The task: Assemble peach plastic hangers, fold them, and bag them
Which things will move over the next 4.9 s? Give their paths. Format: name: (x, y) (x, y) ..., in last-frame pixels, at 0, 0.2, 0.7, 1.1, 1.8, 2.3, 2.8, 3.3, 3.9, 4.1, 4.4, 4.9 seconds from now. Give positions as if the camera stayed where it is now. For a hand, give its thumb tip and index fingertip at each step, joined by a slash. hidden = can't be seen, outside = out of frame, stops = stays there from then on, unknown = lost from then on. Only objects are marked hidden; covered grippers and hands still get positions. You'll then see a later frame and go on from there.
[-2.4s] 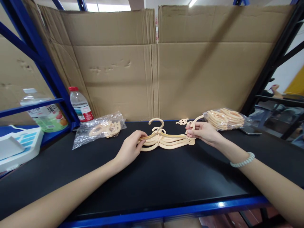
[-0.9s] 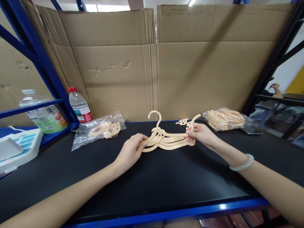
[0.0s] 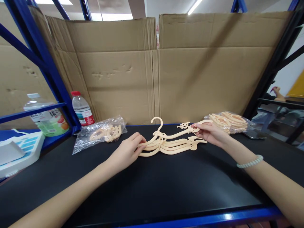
peach plastic hanger: (160, 149) (160, 149) (159, 154) (160, 153) (162, 150) (164, 147) (164, 147) (164, 147) (168, 141) stops
peach plastic hanger: (160, 146) (160, 146) (160, 150) (161, 149) (163, 146) (165, 143) (165, 143) (164, 143) (168, 138) stops
peach plastic hanger: (161, 142) (161, 142) (161, 142) (161, 142) (164, 143) (166, 141) (165, 142) (165, 141) (169, 136) stops
peach plastic hanger: (158, 134) (161, 142) (163, 143) (163, 143) (165, 140) (166, 138) (166, 138) (166, 138) (168, 133) stops
left hand: (145, 144)/(145, 146) (143, 150)/(143, 153) (141, 158)/(140, 162) (141, 156)/(143, 158) (155, 157)/(153, 144) (155, 152)/(155, 140) (155, 157)/(158, 156) (156, 160)/(158, 150) (159, 159)/(160, 145) (159, 159)/(159, 145) (158, 160)/(162, 150) (158, 160)/(158, 151)
right hand: (195, 125)/(194, 127) (198, 130)/(197, 131) (198, 149)/(197, 148) (198, 147)/(199, 146) unknown

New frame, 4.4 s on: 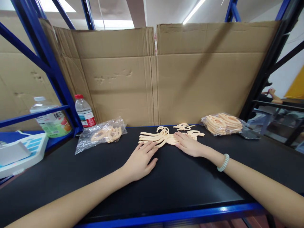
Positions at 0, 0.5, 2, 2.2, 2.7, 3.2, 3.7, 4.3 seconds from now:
small peach hanger end piece: (187, 127) (187, 127) (187, 127) (187, 127) (187, 127) (189, 127) (185, 126) (160, 129)
left hand: (156, 159)/(160, 150) (156, 159)/(157, 150) (147, 150)/(148, 135) (147, 149)/(148, 136) (154, 158)/(160, 146) (157, 162)/(164, 159) (160, 176)/(169, 174) (165, 162)/(167, 159)
right hand: (176, 144)/(173, 135) (176, 144)/(172, 135) (175, 144)/(173, 135) (175, 144)/(173, 135) (177, 138)/(174, 131) (191, 126)/(188, 127) (186, 128)/(186, 130) (170, 134)/(170, 134)

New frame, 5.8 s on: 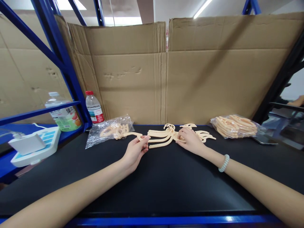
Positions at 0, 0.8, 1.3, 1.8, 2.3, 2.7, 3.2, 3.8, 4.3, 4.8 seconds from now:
peach plastic hanger: (173, 138) (186, 133) (186, 133) (185, 134) (185, 138) (183, 138) (184, 136) (184, 136) (180, 150) (181, 151)
small peach hanger end piece: (138, 136) (142, 137) (145, 137) (145, 137) (144, 139) (141, 139) (140, 139) (146, 150) (139, 160) (138, 160)
left hand: (151, 136)/(147, 139) (155, 139)/(152, 141) (156, 141)/(152, 143) (155, 141)/(151, 143) (155, 147)/(148, 145) (154, 147)/(147, 144) (151, 144)/(148, 143) (176, 184)/(180, 180) (176, 191)/(178, 162) (176, 189)/(176, 161)
right hand: (177, 141)/(179, 140) (186, 136)/(187, 139) (187, 137)/(186, 139) (187, 138)/(184, 137) (186, 140)/(183, 141) (184, 142)/(183, 142) (184, 141)/(184, 143) (184, 139)/(182, 137) (181, 151)/(180, 153) (189, 141)/(182, 138)

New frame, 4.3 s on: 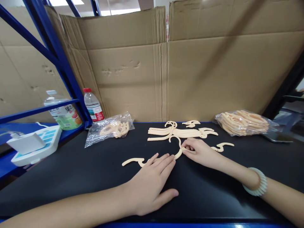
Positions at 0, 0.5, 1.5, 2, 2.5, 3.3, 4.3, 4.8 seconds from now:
small peach hanger end piece: (136, 161) (136, 161) (136, 152) (137, 149) stops
left hand: (177, 195)/(179, 163) (177, 192)/(177, 162) (176, 186)/(171, 155) (174, 188)/(180, 163) (173, 189)/(184, 172) (173, 188)/(184, 171) (172, 185)/(183, 176) (172, 186)/(183, 177)
right hand: (183, 150)/(182, 152) (191, 139)/(184, 136) (195, 153)/(195, 154) (194, 153)/(195, 153) (225, 151)/(219, 146) (225, 151)/(225, 147) (202, 126)/(197, 127) (193, 125)/(190, 127)

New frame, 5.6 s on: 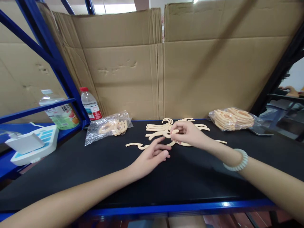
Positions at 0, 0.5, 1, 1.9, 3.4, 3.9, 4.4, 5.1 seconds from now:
peach plastic hanger: (168, 130) (168, 130) (169, 130) (171, 122) (179, 129) (177, 130) (177, 130) (173, 128)
small peach hanger end piece: (166, 133) (148, 136) (138, 132) (130, 131) (135, 137) (135, 137) (133, 138) (130, 138)
left hand: (168, 152)/(169, 144) (152, 134)/(151, 138) (144, 131)/(140, 132) (143, 133)/(145, 130) (147, 143)/(141, 143) (147, 145)/(140, 146) (146, 145)/(139, 145) (144, 141)/(139, 142)
right hand: (172, 136)/(172, 134) (170, 133)/(170, 135) (181, 132)/(182, 132) (186, 124)/(188, 125) (191, 130)/(189, 131) (190, 132)/(187, 132) stops

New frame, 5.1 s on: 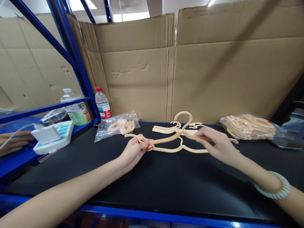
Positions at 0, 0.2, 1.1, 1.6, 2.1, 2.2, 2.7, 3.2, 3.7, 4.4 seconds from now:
peach plastic hanger: (181, 132) (181, 129) (182, 142) (182, 145) (183, 145) (183, 145) (182, 146) stops
small peach hanger end piece: (137, 137) (136, 137) (135, 146) (137, 143) (140, 140) (140, 140) (142, 138) (147, 142) (145, 144) (139, 144)
left hand: (150, 142)/(146, 143) (150, 140)/(148, 141) (156, 153)/(159, 153) (156, 151)/(157, 154) (155, 150)/(160, 149) (155, 150)/(160, 148) (153, 149)/(159, 149) (145, 151)/(152, 140) (146, 152)/(149, 146) (165, 167)/(171, 151)
right hand: (199, 138)/(195, 139) (199, 137)/(196, 138) (198, 151)/(199, 153) (201, 154)/(202, 156) (200, 155)/(197, 148) (200, 155)/(197, 149) (200, 154)/(199, 152) (201, 154)/(199, 152) (201, 153)/(199, 152) (197, 153)/(196, 152)

